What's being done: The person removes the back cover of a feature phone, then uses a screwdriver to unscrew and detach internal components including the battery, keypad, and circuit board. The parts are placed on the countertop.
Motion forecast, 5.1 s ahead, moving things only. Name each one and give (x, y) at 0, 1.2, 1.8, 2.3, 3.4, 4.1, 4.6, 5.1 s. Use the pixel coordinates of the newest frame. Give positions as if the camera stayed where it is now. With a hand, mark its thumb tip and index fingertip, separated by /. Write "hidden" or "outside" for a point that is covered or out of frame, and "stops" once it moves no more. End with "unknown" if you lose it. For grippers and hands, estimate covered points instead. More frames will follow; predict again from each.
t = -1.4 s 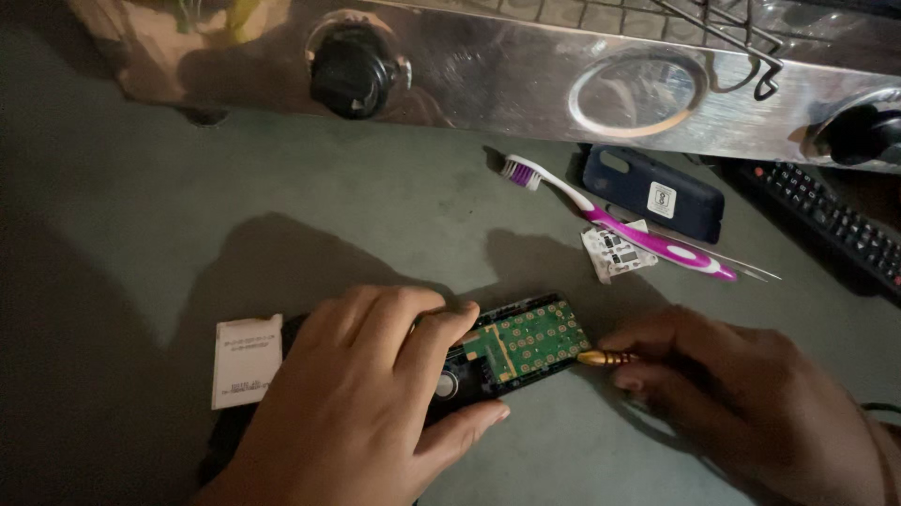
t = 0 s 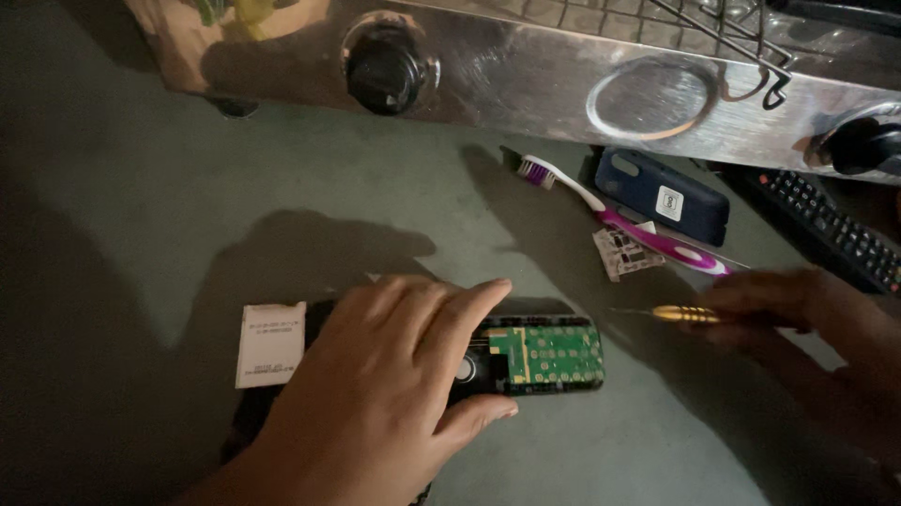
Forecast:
gold precision screwdriver: (704, 316) (515, 306) (519, 309) (612, 293) (604, 387) (640, 338) (633, 290) (627, 270)
green phone circuit board: (549, 354) (555, 367) (555, 367) (555, 367) (565, 378) (572, 353) (611, 340) (619, 319)
left hand: (516, 421)/(494, 287) (514, 427)/(497, 282) (513, 430)/(497, 268) (511, 421)/(496, 263) (517, 430)/(492, 270) (515, 432)/(493, 272) (514, 433)/(492, 275) (508, 430)/(490, 282)
right hand: (712, 326)/(711, 278) (535, 314)/(517, 292) (537, 303)/(520, 284) (656, 334)/(609, 330) (612, 428)/(624, 412) (653, 409)/(654, 364) (684, 335)/(664, 331) (690, 289)/(667, 316)

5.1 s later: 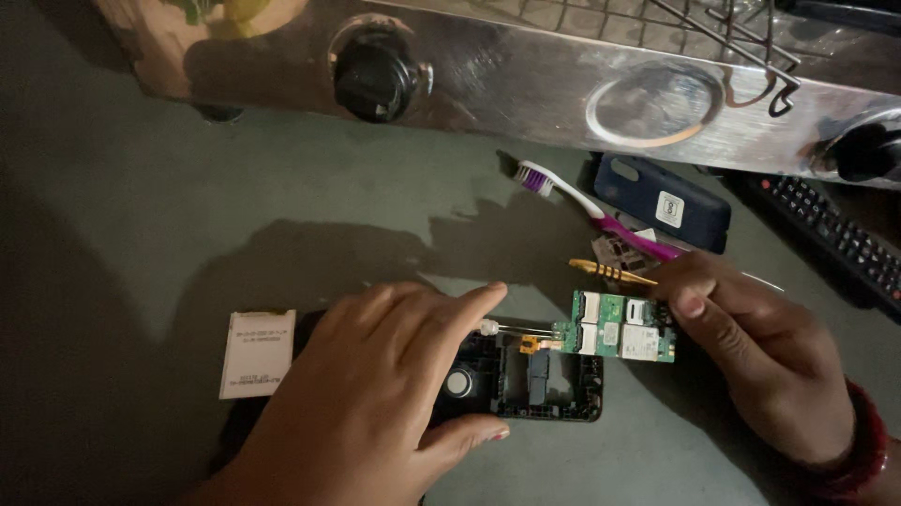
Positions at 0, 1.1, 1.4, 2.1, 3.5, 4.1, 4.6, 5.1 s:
gold precision screwdriver: (625, 275) (604, 284) (598, 295) (608, 327) (640, 344) (646, 350) (651, 358) (644, 362)
green phone circuit board: (617, 327) (590, 341) (578, 347) (590, 375) (601, 381) (598, 387) (602, 394) (605, 399)
black phone housing frame: (512, 379) (523, 390) stops
left hand: (504, 441)/(486, 291) (513, 459)/(482, 288) (504, 411)/(488, 331) (493, 397)/(495, 368) (512, 437)/(526, 379) (516, 437)/(523, 364) (524, 444)/(527, 391) (524, 448)/(528, 399)
right hand: (689, 295)/(666, 322) (658, 322)/(629, 328) (650, 329)/(620, 336) (683, 370)/(635, 350) (681, 345)/(633, 350) (685, 359)/(634, 353) (687, 365)/(635, 354) (689, 370)/(637, 356)

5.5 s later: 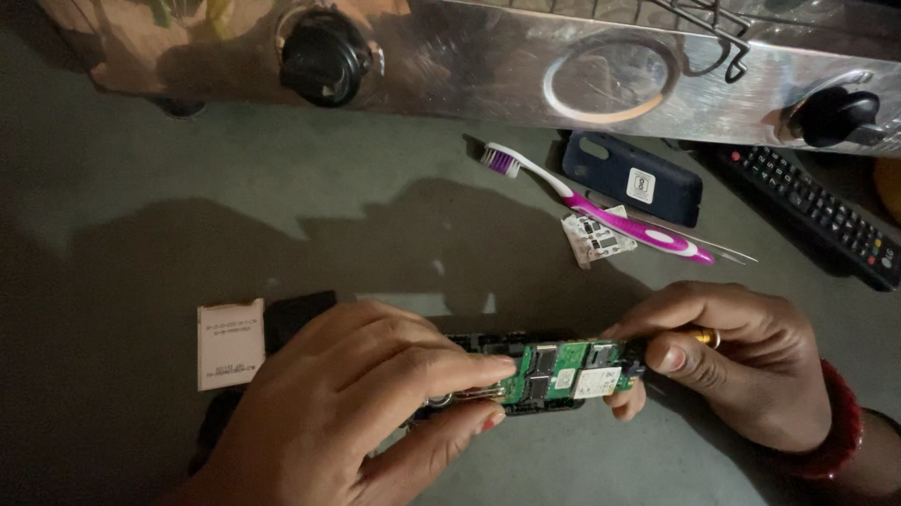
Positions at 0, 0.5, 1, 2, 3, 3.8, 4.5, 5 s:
gold precision screwdriver: (622, 340) (590, 255) (588, 257) (609, 389) (591, 404) (580, 402) (571, 431) (584, 456)
green phone circuit board: (574, 371) (558, 292) (536, 302) (527, 295) (527, 295) (527, 295) (527, 295) (484, 285)
black phone housing frame: (494, 375) (494, 375) (494, 375) (506, 373) (504, 368) (504, 362) (506, 347) (488, 379)
left hand: (492, 425)/(493, 372) (472, 387)/(434, 251) (482, 449)/(431, 300) (470, 443)/(436, 328) (473, 445)/(436, 330) (476, 478)/(422, 332) (485, 482)/(471, 366) outside/(458, 406)
right hand: (665, 346)/(616, 336) (629, 277)/(603, 282) (595, 304)/(581, 279) (612, 418)/(626, 395) (589, 446)/(601, 415) (583, 431)/(569, 377) (621, 466)/(602, 430) (632, 469)/(597, 419)

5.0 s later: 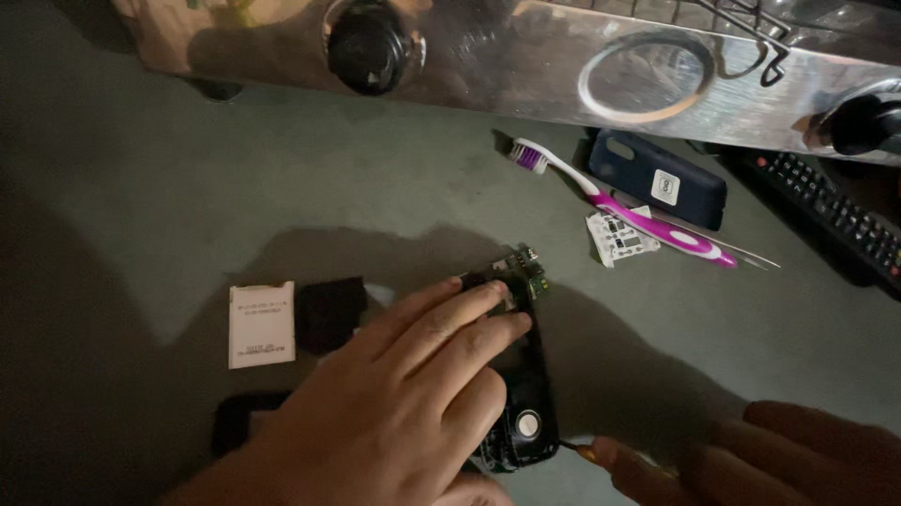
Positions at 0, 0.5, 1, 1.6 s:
gold precision screwdriver: (595, 455) (610, 408) (610, 434) (593, 405)
green phone circuit board: (510, 278) (466, 287) (458, 288) (435, 288)
black phone housing frame: (510, 371) (496, 375) (491, 372) (473, 366)
left hand: outside/(477, 398) (510, 488)/(507, 358) (505, 481)/(495, 340) (513, 459)/(468, 329)
right hand: (644, 471)/(610, 419) (685, 480)/(626, 405) (658, 482)/(614, 428) (632, 460)/(603, 389)

